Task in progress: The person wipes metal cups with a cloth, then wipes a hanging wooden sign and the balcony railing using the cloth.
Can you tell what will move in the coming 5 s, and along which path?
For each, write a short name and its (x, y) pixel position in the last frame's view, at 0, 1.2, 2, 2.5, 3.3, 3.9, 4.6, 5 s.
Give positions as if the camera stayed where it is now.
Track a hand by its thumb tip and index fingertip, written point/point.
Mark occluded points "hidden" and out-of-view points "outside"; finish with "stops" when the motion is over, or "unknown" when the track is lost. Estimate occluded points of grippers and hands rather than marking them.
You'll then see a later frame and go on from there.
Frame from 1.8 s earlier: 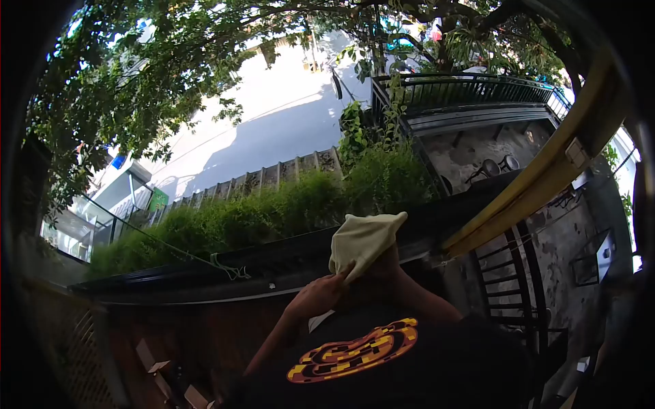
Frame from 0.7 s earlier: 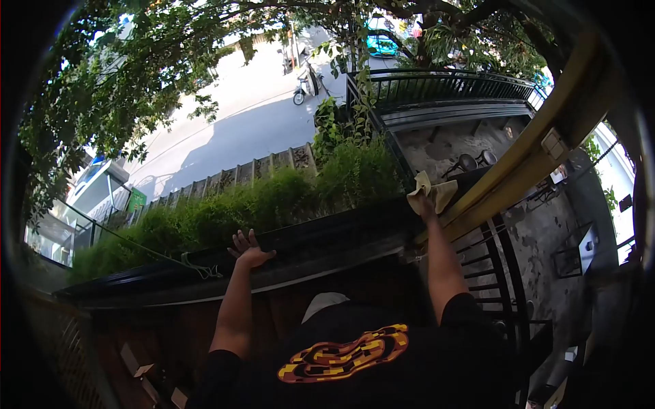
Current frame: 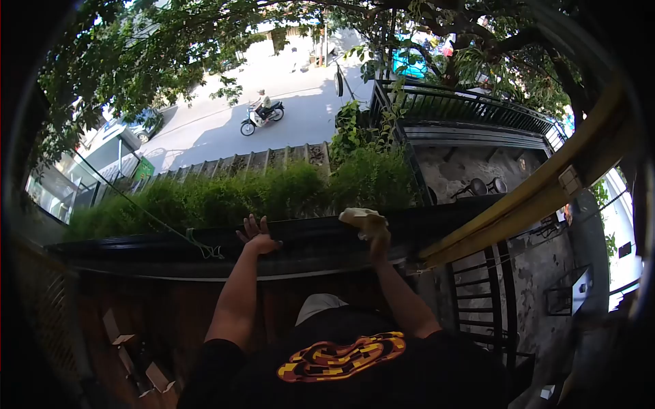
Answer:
pale yellow cloth: (363, 222) (409, 218) (320, 225) (464, 196) (312, 220) (435, 209) (411, 212) (361, 220)
right hand: (379, 227)/(372, 223) (434, 216)/(428, 212) (331, 229)/(326, 225) (446, 204)/(442, 203) (321, 229)/(314, 220) (420, 209)/(422, 200) (377, 209)/(386, 198) (342, 234)/(340, 217)

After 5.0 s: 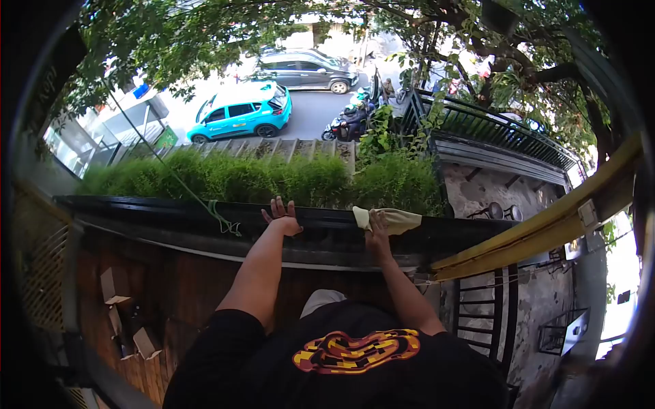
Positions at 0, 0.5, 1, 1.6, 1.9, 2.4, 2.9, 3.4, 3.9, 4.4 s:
pale yellow cloth: (389, 220) (457, 218) (348, 213) (436, 214) (358, 203) (408, 208) (442, 219) (418, 219) stops
right hand: (368, 230)/(369, 213) (450, 219)/(449, 216) (354, 215)/(348, 217) (432, 218)/(435, 211) (349, 216)/(353, 209) (440, 208)/(430, 206) (423, 215)/(432, 210) (400, 218)/(405, 206) (403, 217)/(404, 210) (392, 212)/(398, 208)

